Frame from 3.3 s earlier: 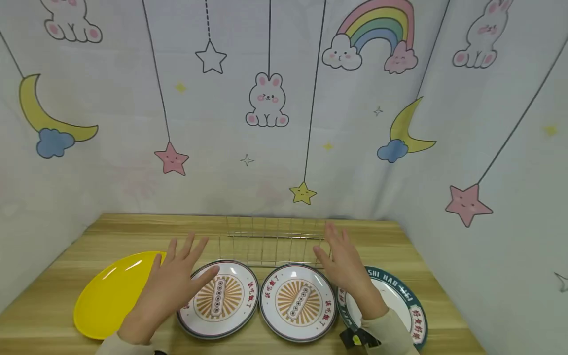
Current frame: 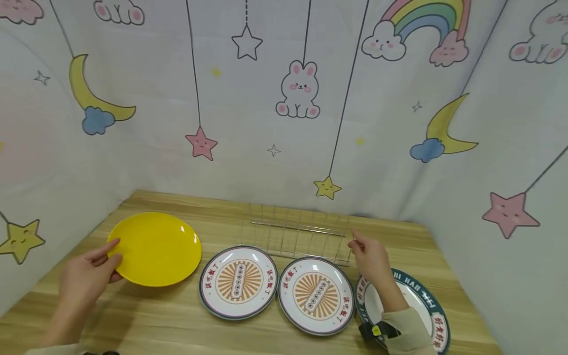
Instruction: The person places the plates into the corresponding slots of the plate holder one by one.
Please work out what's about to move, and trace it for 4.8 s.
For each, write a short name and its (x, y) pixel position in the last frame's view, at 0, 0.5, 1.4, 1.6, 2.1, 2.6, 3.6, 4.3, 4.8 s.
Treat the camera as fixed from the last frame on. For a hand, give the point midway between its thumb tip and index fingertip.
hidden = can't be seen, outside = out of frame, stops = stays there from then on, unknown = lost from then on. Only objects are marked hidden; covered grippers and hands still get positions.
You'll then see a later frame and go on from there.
yellow plate: (154, 248) (159, 224) (191, 206) (198, 203) (209, 199) (220, 198) (239, 201) (246, 210) (248, 208)
left hand: (119, 245) (126, 225) (159, 207) (167, 203) (182, 198) (196, 199) (224, 200) (236, 206) (239, 209)

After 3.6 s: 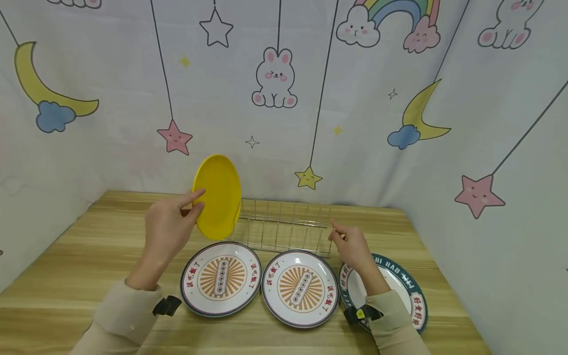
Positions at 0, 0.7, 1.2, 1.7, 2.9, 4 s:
yellow plate: (217, 197) (225, 206) stops
left hand: (201, 197) (214, 203) (219, 205) (217, 211) (179, 236) (181, 257)

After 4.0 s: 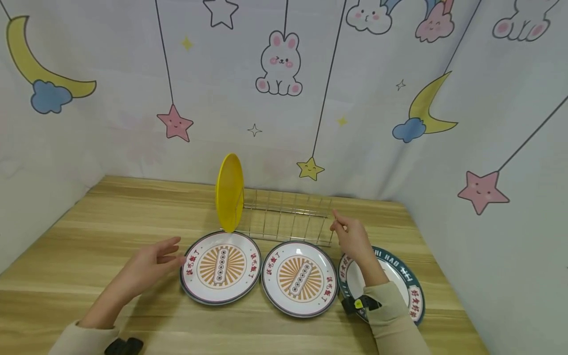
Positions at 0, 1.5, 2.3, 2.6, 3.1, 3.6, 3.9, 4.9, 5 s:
white plate with orange sunburst: (221, 267) (221, 268) (222, 266) (219, 264) (210, 263) (195, 256) (191, 251) (177, 236) (175, 233)
left hand: (182, 246) (194, 253) (196, 253) (192, 249) (183, 244) (169, 234) (161, 227) (142, 208) (140, 204)

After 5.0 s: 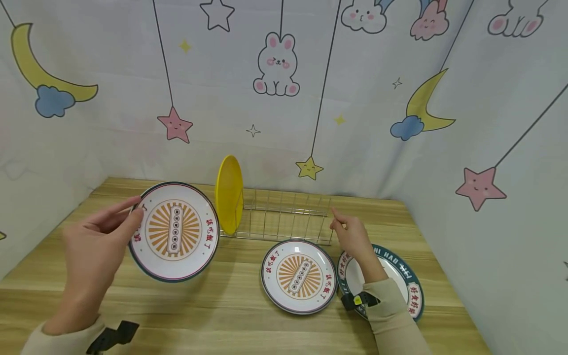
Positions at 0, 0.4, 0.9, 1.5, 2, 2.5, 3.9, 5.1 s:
white plate with orange sunburst: (174, 231) (169, 219) (189, 207) (210, 202) (220, 201) (230, 202) (241, 203) (243, 198)
left hand: (140, 204) (132, 193) (153, 182) (180, 181) (194, 181) (209, 186) (229, 196) (233, 205)

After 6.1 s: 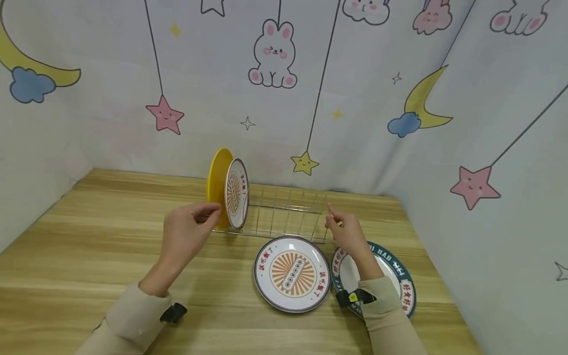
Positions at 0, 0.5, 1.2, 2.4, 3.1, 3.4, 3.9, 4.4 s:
left hand: (217, 210) (212, 218) (232, 238) (251, 254) (259, 261) (261, 265) stops

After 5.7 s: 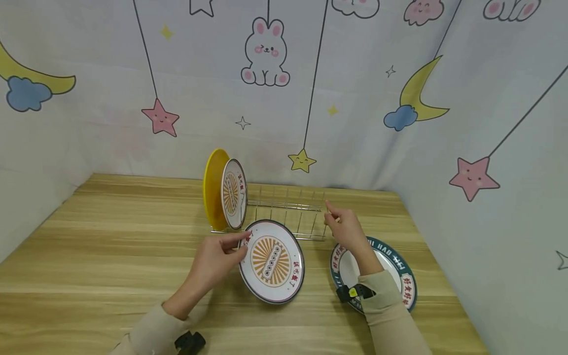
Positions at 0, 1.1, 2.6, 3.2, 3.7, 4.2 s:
white plate with orange sunburst: (271, 261) (243, 238) (225, 203) (238, 203) (242, 203) (244, 205)
left hand: (245, 241) (215, 208) (197, 183) (220, 188) (227, 192) (230, 195)

